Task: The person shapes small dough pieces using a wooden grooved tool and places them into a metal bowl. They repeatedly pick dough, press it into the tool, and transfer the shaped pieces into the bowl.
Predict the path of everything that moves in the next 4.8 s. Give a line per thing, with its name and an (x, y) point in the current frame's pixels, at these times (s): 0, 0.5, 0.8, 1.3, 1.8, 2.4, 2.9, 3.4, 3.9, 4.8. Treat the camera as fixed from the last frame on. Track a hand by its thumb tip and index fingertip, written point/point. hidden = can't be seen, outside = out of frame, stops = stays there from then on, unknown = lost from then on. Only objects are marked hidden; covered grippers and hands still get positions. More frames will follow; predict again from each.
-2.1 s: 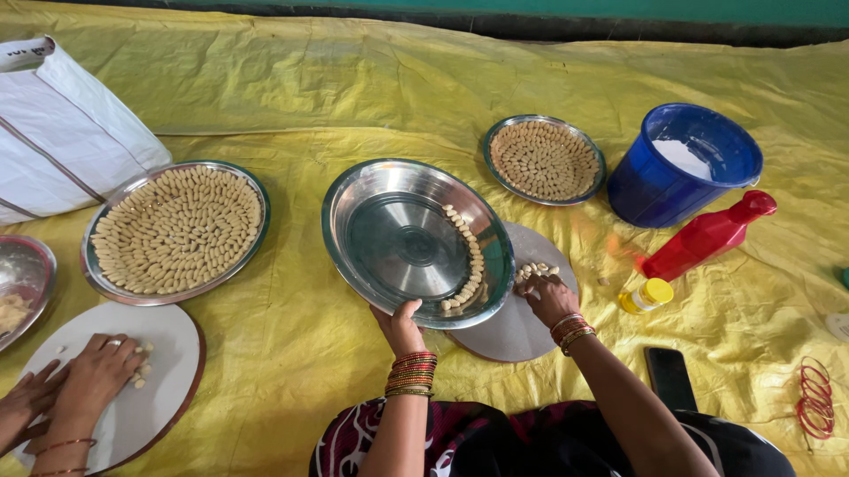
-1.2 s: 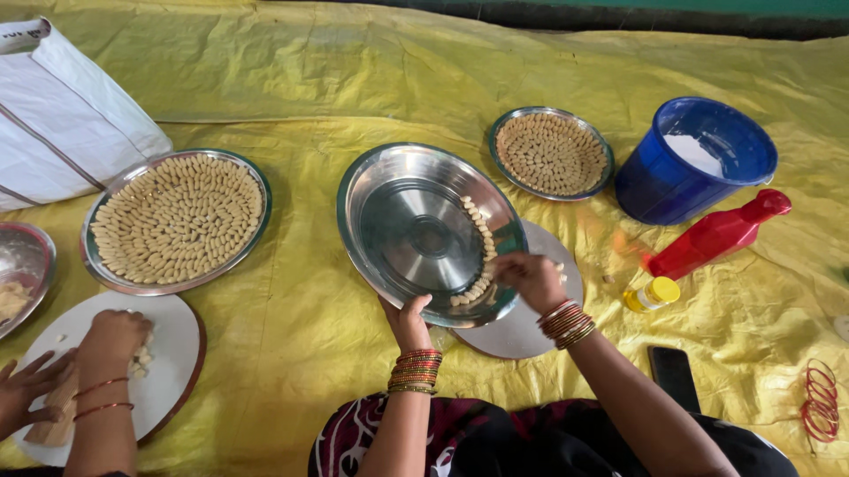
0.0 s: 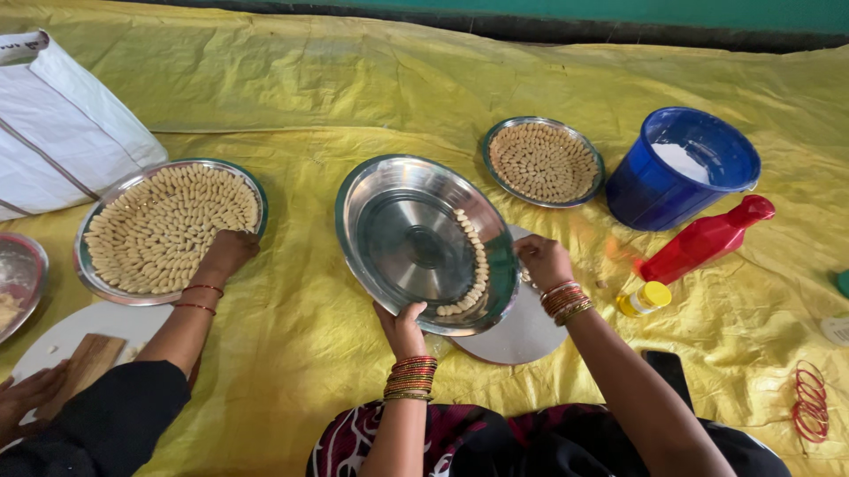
right hand: (523, 251)/(517, 246) (543, 273)/(539, 268) (543, 274)/(536, 268) (493, 264)/(488, 257) (444, 300)/(441, 292) (443, 301)/(439, 296) (487, 263)/(479, 260) (561, 272)/(546, 260) (561, 276)/(558, 265) (555, 270)/(554, 263)

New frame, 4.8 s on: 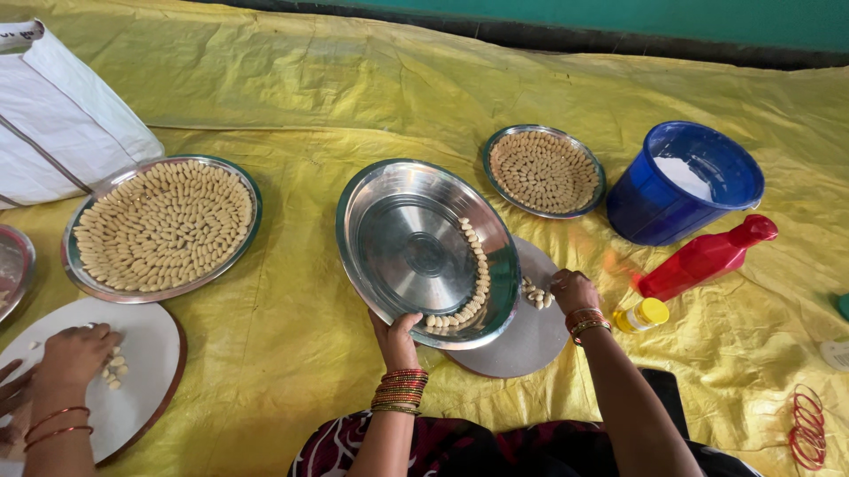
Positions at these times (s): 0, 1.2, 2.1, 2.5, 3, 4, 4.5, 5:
large steel bowl: (427, 254) (445, 248) (433, 251) (432, 253) (436, 252) (435, 252) (436, 251) (442, 249)
left hand: (415, 315)/(374, 289) (426, 311)/(398, 284) (419, 311)/(379, 284) (416, 312)/(378, 285) (420, 313)/(377, 286) (419, 312)/(379, 284) stops
right hand: (554, 285)/(554, 278) (439, 306)/(440, 306) (557, 282)/(552, 277) (554, 305)/(555, 293) (561, 286)/(561, 281) (547, 295)/(548, 279) (512, 271)/(509, 265) (433, 305)/(430, 295)

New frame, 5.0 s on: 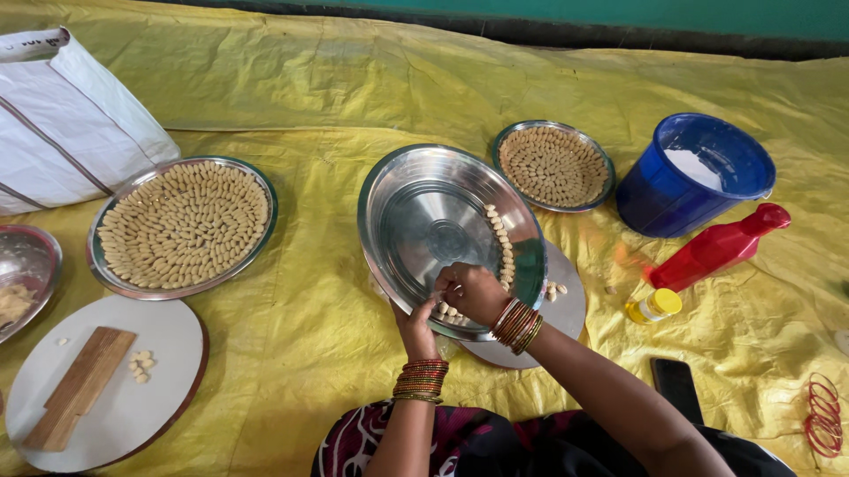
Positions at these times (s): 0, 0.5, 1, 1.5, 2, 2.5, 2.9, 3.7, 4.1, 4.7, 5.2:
small shaped dough piece: hidden hidden hidden hidden hidden hidden hidden hidden (545, 287) (536, 248) (436, 291)
left hand: (431, 298)/(396, 277) (430, 298)/(396, 276) (427, 298)/(389, 281) (427, 298)/(388, 279) (423, 292)/(397, 277) stops
right hand: (444, 295)/(440, 286) (437, 298)/(428, 291) (557, 257)/(554, 246) (562, 289)/(561, 284) (500, 262)/(494, 259) (441, 290)/(435, 279) (440, 297)/(433, 288) (557, 269)/(559, 258) (552, 289)/(557, 284) (554, 247)/(545, 242) (446, 287)/(437, 283)

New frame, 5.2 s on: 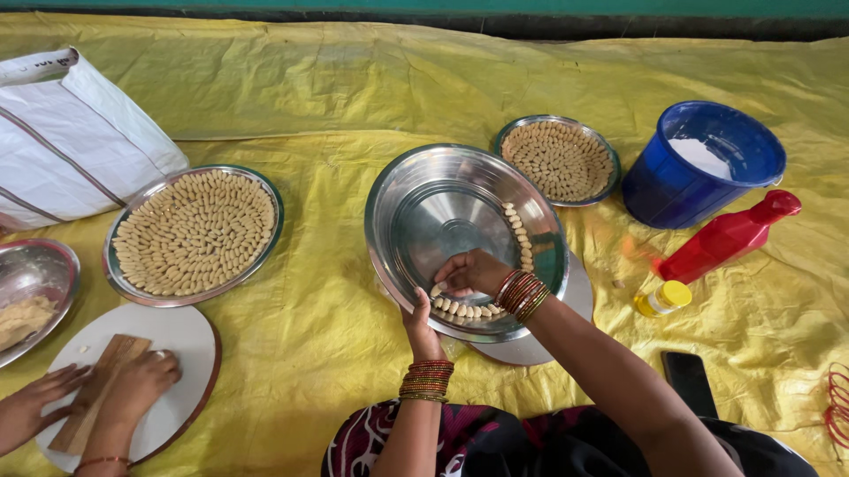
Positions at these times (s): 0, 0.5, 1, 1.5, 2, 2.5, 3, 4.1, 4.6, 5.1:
large steel bowl: (466, 242) (465, 243) (456, 245) (441, 242) (446, 245) (445, 248) (447, 247) (477, 247) stops
left hand: (418, 290)/(409, 278) (422, 287)/(407, 271) (419, 290)/(404, 281) (410, 285)/(389, 280) (412, 285)/(388, 282) (412, 286)/(389, 280) (415, 285)/(390, 281) (423, 288)/(419, 275) stops
right hand: (448, 285)/(439, 281) (447, 288)/(437, 287) (515, 244)/(507, 233) (557, 288)/(564, 278) (566, 280)/(567, 273) (564, 279)/(562, 275) (555, 283)/(558, 281) (436, 288)/(432, 283) (445, 287)/(435, 280) (452, 276)/(443, 270)

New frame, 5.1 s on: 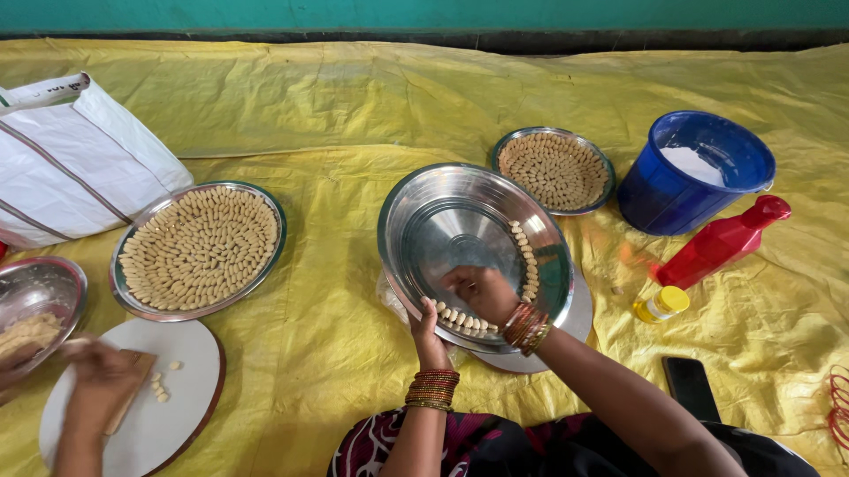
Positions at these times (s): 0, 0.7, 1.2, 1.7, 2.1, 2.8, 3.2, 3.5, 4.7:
large steel bowl: (475, 257) (441, 254) (442, 255) (455, 257) (495, 267) (501, 268) (471, 256) (436, 253) (498, 263)
small shaped dough piece: hidden hidden hidden (546, 250) (451, 286) (441, 298) hidden hidden hidden
left hand: (426, 301)/(418, 291) (408, 297)/(387, 293) (408, 296)/(392, 293) (417, 299)/(398, 291) (425, 303)/(432, 292) (433, 300)/(452, 293) (418, 295)/(395, 284) (404, 299)/(384, 292) (425, 304)/(439, 291)
right hand: (453, 288)/(444, 281) (562, 302)/(568, 295) (553, 305)/(557, 297) (546, 257)/(544, 251) (458, 288)/(449, 281) (451, 292)/(437, 288) (551, 237)/(545, 228) (569, 279)/(570, 276) (453, 278)/(445, 272)

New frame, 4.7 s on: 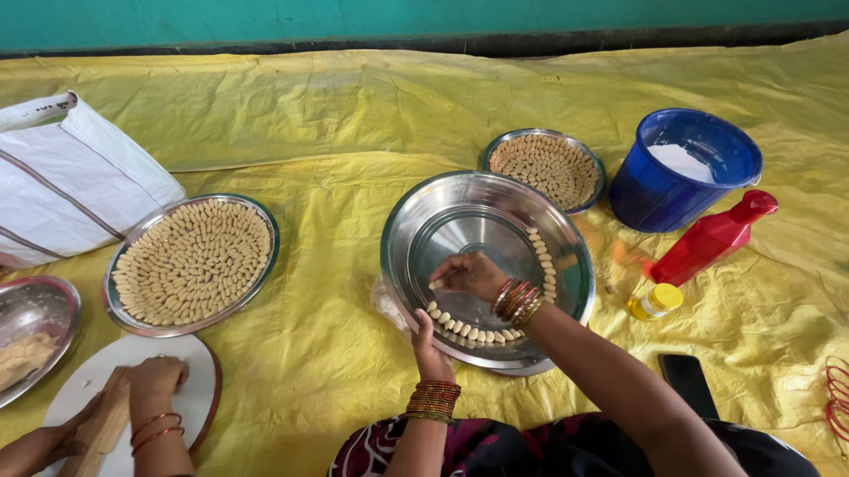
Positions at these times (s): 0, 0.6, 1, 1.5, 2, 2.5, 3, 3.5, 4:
large steel bowl: (487, 269) (488, 273) (483, 269) (421, 256) (417, 257) (448, 258) (473, 260) (470, 259) (430, 256)
small shaped dough piece: (434, 285) (427, 300) (422, 300) (381, 302) (379, 305) (401, 300) hidden hidden hidden
small shaped dough piece: hidden hidden hidden hidden (538, 283) (476, 258) (411, 288) (411, 289) (384, 296)
left hand: (416, 313)/(430, 300) (420, 312)/(429, 301) (420, 309)/(420, 295) (390, 306)/(361, 300) (382, 306)/(377, 304) (405, 307)/(397, 299) (411, 307)/(424, 297) (413, 307)/(410, 297) (392, 308)/(385, 302)
right hand: (442, 285)/(435, 280) (437, 297)/(428, 294) (445, 280)/(437, 274) (553, 275)/(551, 274) (545, 289)/(546, 282) (500, 246)/(483, 246) (421, 284)/(415, 280) (464, 250)/(460, 248) (547, 275)/(545, 266)

